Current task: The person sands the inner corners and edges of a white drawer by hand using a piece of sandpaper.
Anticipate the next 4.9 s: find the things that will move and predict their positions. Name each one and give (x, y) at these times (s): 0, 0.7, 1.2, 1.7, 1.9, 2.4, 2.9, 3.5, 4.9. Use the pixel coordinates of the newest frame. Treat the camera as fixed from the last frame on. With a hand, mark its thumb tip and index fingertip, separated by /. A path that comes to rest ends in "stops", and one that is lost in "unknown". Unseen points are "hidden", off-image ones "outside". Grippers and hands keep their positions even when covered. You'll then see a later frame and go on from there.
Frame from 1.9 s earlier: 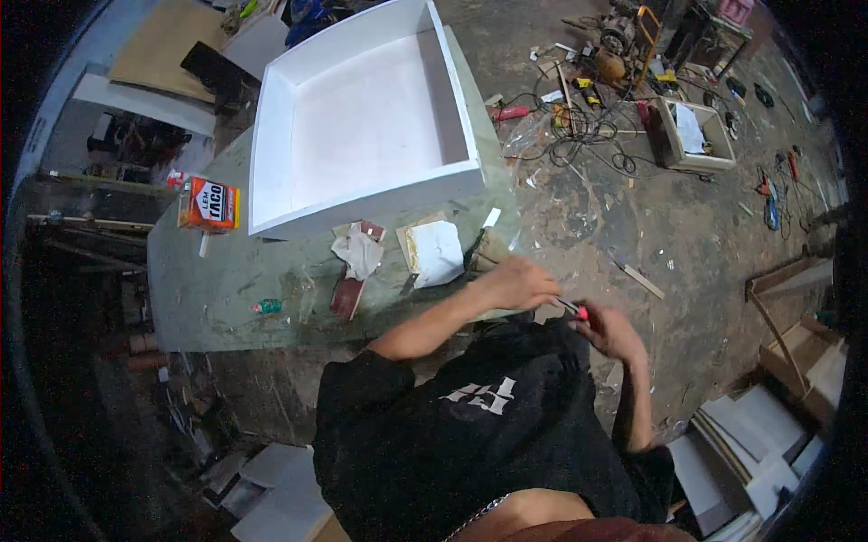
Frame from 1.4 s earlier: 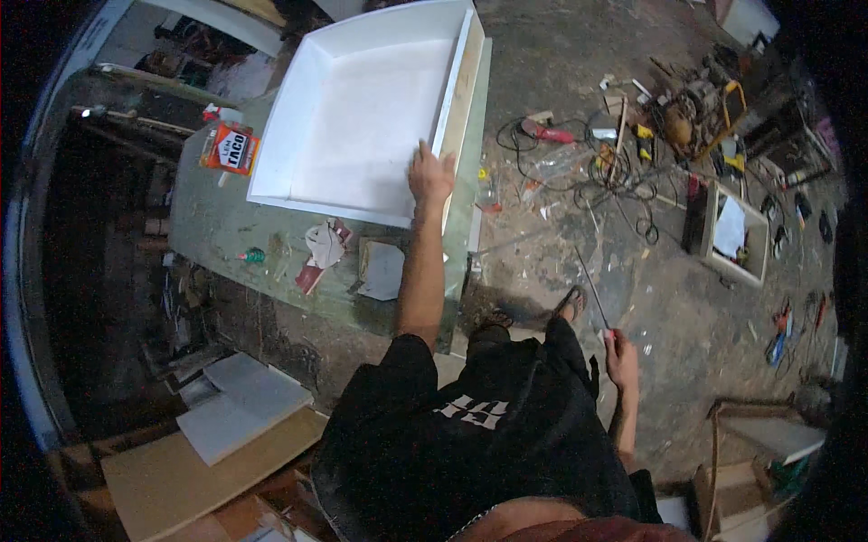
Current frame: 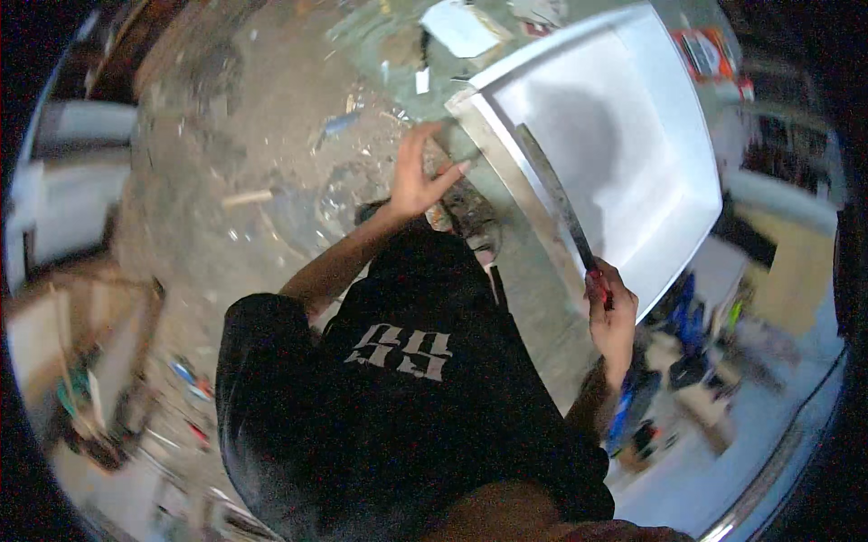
flat metal file with red handle: (567, 214) (497, 96) (498, 113) (505, 119) (504, 117) (508, 125) (502, 108) (506, 124) (516, 132)
left hand: (471, 170)/(442, 122) (498, 57)/(504, 40) (534, 56)/(547, 46) (516, 55)/(532, 46) (510, 71)/(524, 53) (509, 80)/(524, 60) (505, 76)/(521, 56) (511, 78)/(526, 59) (515, 67)/(529, 51)
right hand: (590, 281)/(592, 262) (558, 112)/(509, 91) (595, 138)/(521, 107) (584, 145)/(529, 119) (581, 137)/(528, 112) (575, 133)/(523, 114) (571, 123)/(516, 104) (572, 143)/(514, 117) (583, 163)/(527, 130)

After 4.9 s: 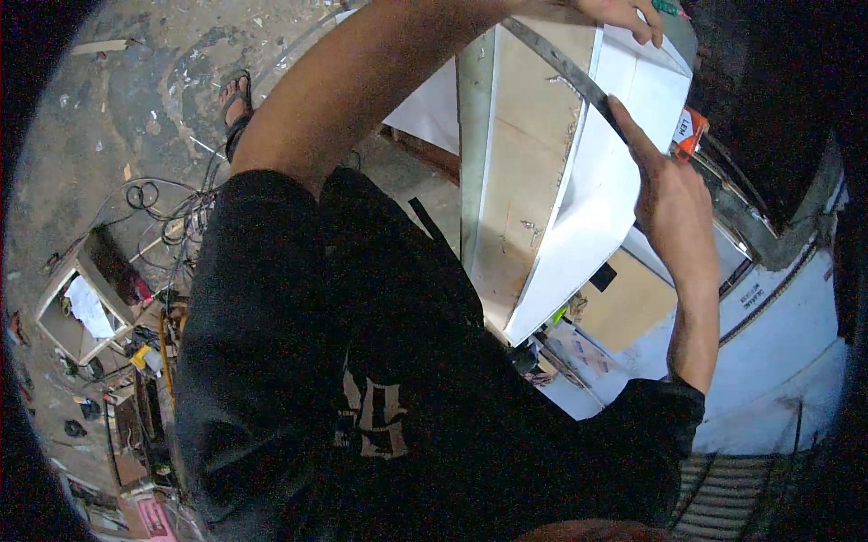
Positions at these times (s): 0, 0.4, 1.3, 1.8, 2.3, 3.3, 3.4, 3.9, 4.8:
flat metal file with red handle: (594, 95) (605, 101) (580, 122) (596, 143) (565, 154) (582, 139) (574, 129) (590, 144) (580, 159)
right hand: (647, 181)/(623, 108) (641, 198)/(627, 117) (641, 218)/(607, 145) (639, 240)/(615, 168) (614, 240)/(591, 173) (632, 225)/(601, 154) (626, 216)/(595, 144) (630, 232)/(602, 164) (625, 236)/(599, 177)

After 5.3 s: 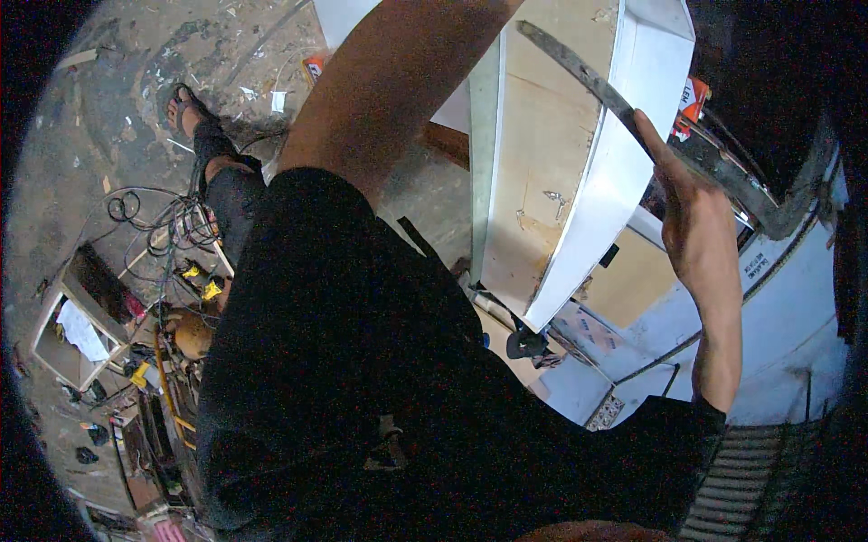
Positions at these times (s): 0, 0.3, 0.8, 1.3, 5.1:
flat metal file with red handle: (614, 102) (597, 92) (616, 100) (583, 105) (541, 235)
right hand: (686, 203)/(643, 123) (672, 188)/(627, 112) (660, 194)/(629, 115) (638, 190)/(609, 118) (569, 303)/(561, 257)

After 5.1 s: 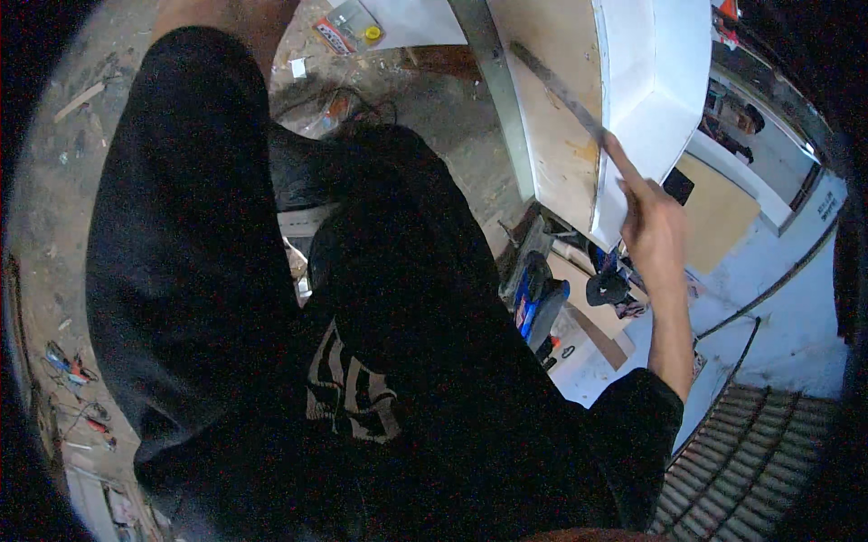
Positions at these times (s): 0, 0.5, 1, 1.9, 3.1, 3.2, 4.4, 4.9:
flat metal file with red handle: (586, 119) (583, 134) (654, 180) (624, 129) (603, 121) (608, 119) (593, 142) (606, 158)
right hand: (640, 209)/(616, 140) (630, 218)/(610, 152) (666, 242)/(670, 207) (672, 200)/(641, 139) (664, 219)/(639, 158) (663, 209)/(631, 146) (648, 226)/(622, 169) (653, 231)/(623, 177)

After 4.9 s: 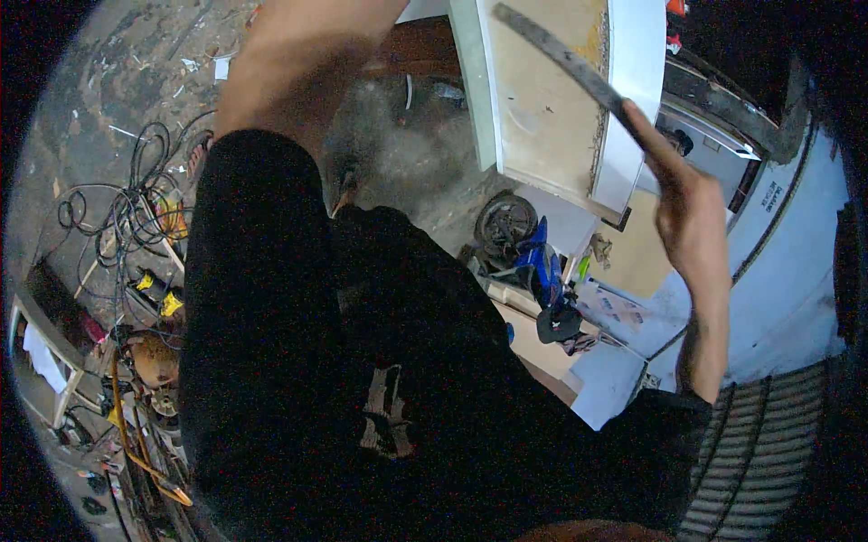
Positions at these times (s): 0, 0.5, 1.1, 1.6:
flat metal file with red handle: (602, 91) (609, 78) (618, 95) (577, 102)
right hand: (675, 186)/(630, 111) (678, 178)/(634, 102) (669, 186)/(629, 113) (648, 189)/(609, 126)

